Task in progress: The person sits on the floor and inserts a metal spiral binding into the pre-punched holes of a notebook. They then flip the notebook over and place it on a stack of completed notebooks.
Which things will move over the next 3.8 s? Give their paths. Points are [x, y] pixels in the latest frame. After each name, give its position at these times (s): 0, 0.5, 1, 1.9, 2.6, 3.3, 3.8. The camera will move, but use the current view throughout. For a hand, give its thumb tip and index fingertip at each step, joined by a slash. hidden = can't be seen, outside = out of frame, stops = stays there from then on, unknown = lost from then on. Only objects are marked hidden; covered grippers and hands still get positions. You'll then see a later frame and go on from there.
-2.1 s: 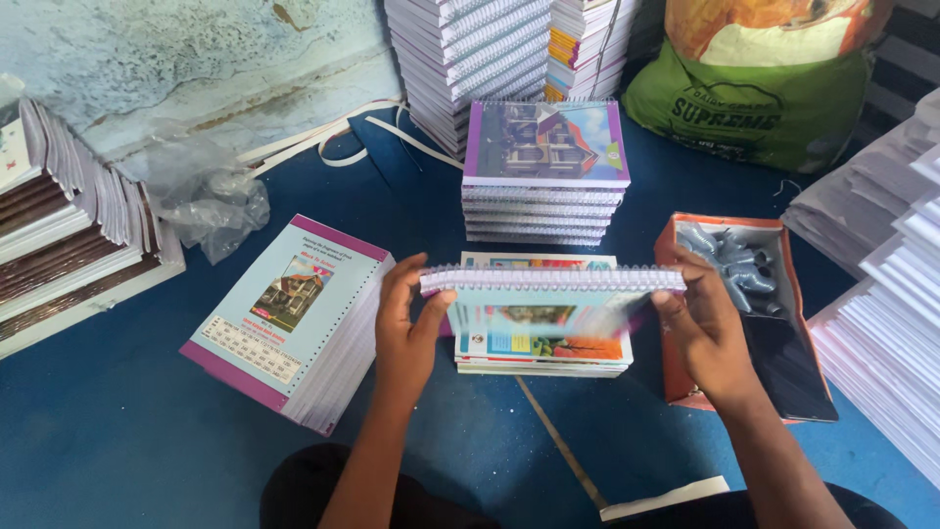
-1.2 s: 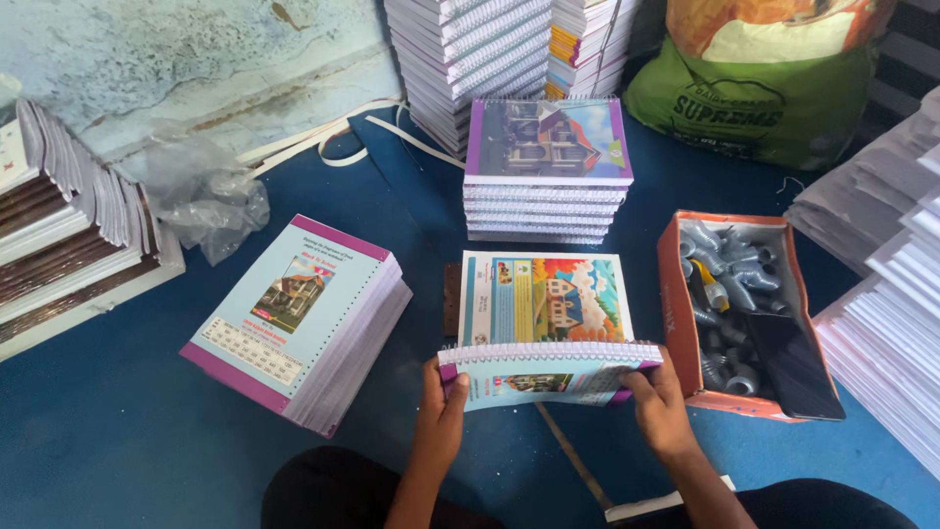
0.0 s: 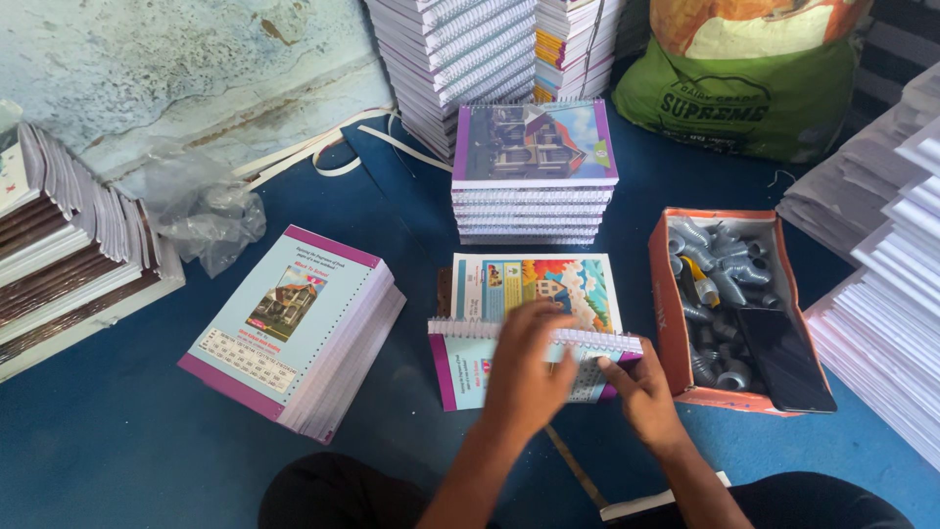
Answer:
left hand: [569, 351]/[569, 319] [624, 359]/[636, 324] [615, 361]/[626, 317] [631, 351]/[611, 339] [626, 348]/[628, 332] [628, 348]/[623, 348] [628, 351]/[634, 330]
right hand: [605, 362]/[608, 344] [604, 371]/[606, 347] [605, 370]/[606, 345] [641, 362]/[632, 345] [638, 352]/[627, 351] [637, 343]/[624, 340] [651, 335]/[634, 337]

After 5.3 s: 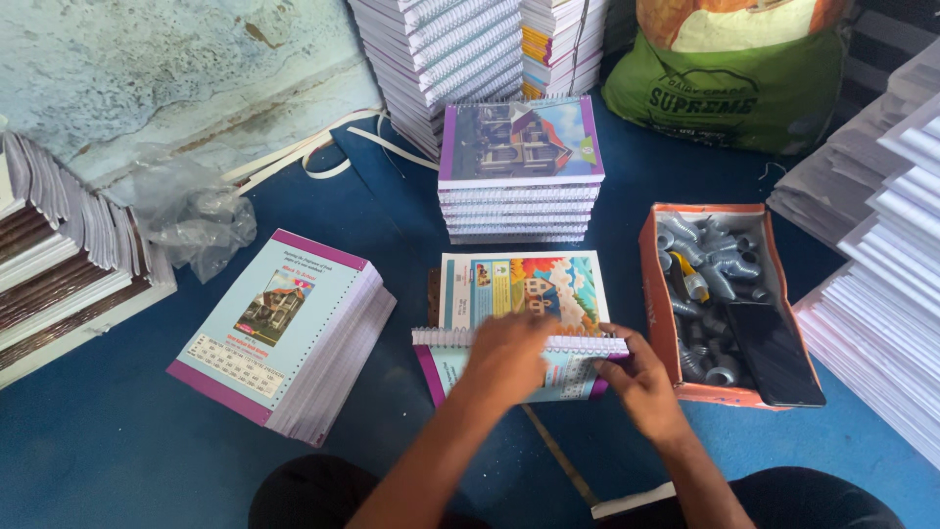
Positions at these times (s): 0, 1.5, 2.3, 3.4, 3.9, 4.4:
purple spiral-bound notebook: [526, 366] [534, 367] [540, 306] [523, 308] [507, 334] [496, 306]
left hand: [539, 358]/[552, 327] [460, 374]/[453, 357] [456, 286]/[450, 265] [527, 248]/[442, 216] [487, 243]/[430, 181] [486, 289]/[533, 188]
right hand: [599, 364]/[598, 330] [611, 367]/[609, 351] [635, 314]/[631, 284] [584, 343]/[592, 337] [530, 387]/[545, 366] [585, 340]/[629, 292]

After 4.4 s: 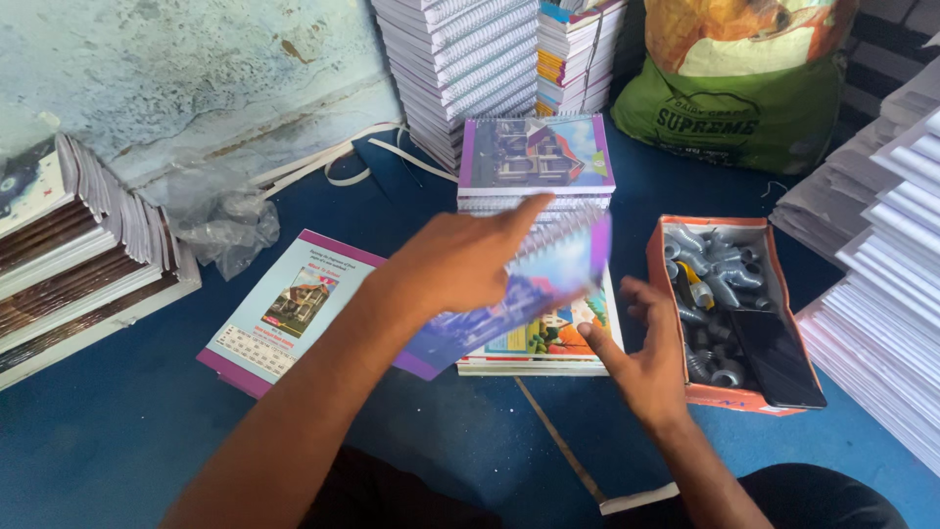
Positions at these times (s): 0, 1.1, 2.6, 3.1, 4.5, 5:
purple spiral-bound notebook: [507, 294] [528, 366] [517, 362] stops
left hand: [498, 278]/[544, 186] [550, 363]/[560, 322] [620, 358]/[617, 334] [614, 353]/[614, 344] [618, 353]/[610, 350] [616, 356]/[614, 342]
right hand: [588, 333]/[629, 289] [591, 368]/[594, 346] [627, 360]/[624, 361] [627, 356]/[621, 359] [633, 352]/[624, 351] [627, 356]/[621, 344]

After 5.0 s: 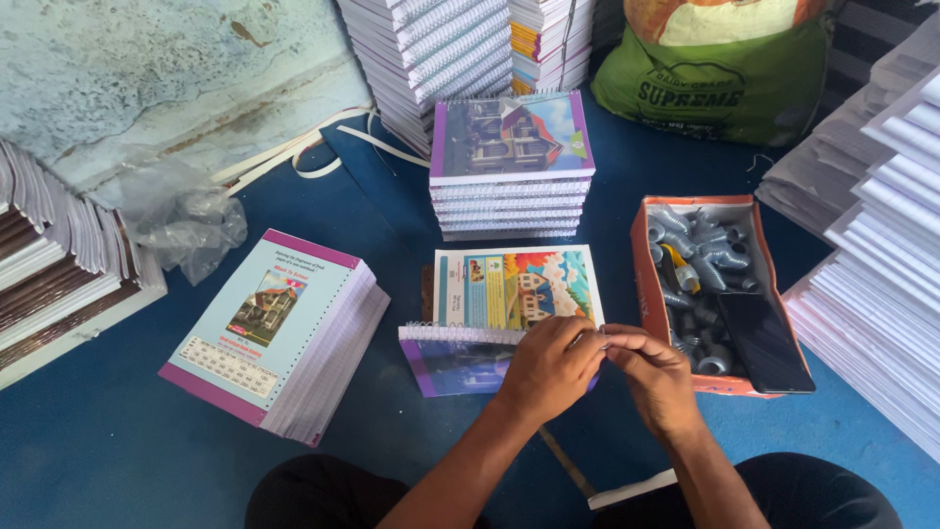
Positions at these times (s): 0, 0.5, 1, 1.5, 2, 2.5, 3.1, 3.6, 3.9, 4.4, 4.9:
left hand: [603, 356]/[601, 342] [601, 348]/[597, 344] [598, 349]/[593, 347] [599, 351]/[594, 334] [598, 352]/[587, 335] [519, 362]/[509, 310] [442, 365]/[428, 343] [441, 370]/[432, 348] [443, 371]/[439, 348] [445, 372]/[441, 350] [368, 367]/[386, 349]
right hand: [616, 352]/[609, 340] [616, 347]/[606, 340] [617, 341]/[608, 337] [618, 342]/[610, 342] [610, 341]/[602, 341] [585, 360]/[583, 340] [592, 370]/[592, 338] [597, 366]/[593, 343] [604, 347]/[614, 293] [506, 364]/[489, 335] [525, 347]/[516, 320]

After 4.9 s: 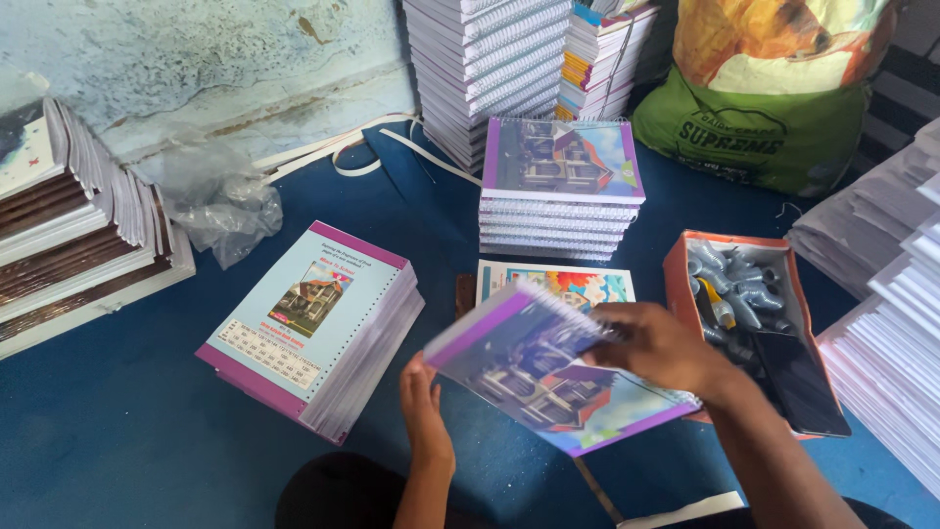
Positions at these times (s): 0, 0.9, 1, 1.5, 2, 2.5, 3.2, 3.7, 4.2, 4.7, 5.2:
purple spiral-bound notebook: [555, 367] [584, 325] [585, 335] [570, 344] [563, 342] [583, 240] [580, 151] [571, 157] [572, 158] [570, 163] [568, 154]
left hand: [413, 367]/[423, 351] [536, 393]/[516, 357] [542, 387]/[510, 357] [515, 375]/[504, 350] [485, 361]/[481, 340] [487, 246]/[485, 224] [509, 151]/[509, 143] [503, 160]/[502, 157] [505, 149]/[497, 161] [504, 176]/[493, 171] [482, 192]/[473, 178]
right hand: [586, 360]/[574, 332] [629, 340]/[616, 331] [625, 349]/[618, 338] [685, 326]/[653, 337] [644, 335]/[637, 341] [677, 265]/[664, 268] [651, 180]/[650, 184] [642, 184]/[641, 191] [638, 189]/[636, 198] [635, 191]/[644, 208] [681, 190]/[674, 192]

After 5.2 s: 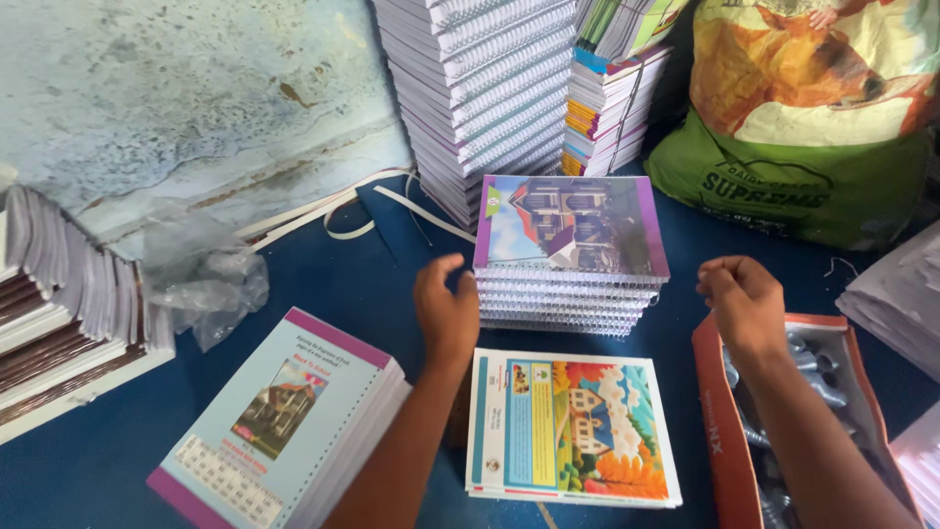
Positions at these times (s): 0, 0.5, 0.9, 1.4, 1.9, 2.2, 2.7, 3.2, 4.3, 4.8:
left hand: [468, 275]/[457, 259] [497, 428]/[494, 414] [400, 409]/[384, 392] [364, 413]/[337, 378] [363, 411]/[337, 383] [357, 406]/[337, 387] [359, 404]/[338, 394] [363, 407]/[338, 393] [364, 404]/[343, 394] [374, 402]/[343, 379]
right hand: [713, 269]/[704, 269] [594, 409]/[592, 401] [598, 425]/[597, 415] [592, 422]/[595, 415] [592, 427]/[595, 419] [593, 423]/[597, 417] [460, 422]/[463, 386] [390, 402]/[403, 353] [386, 410]/[391, 357] [386, 406]/[393, 358]

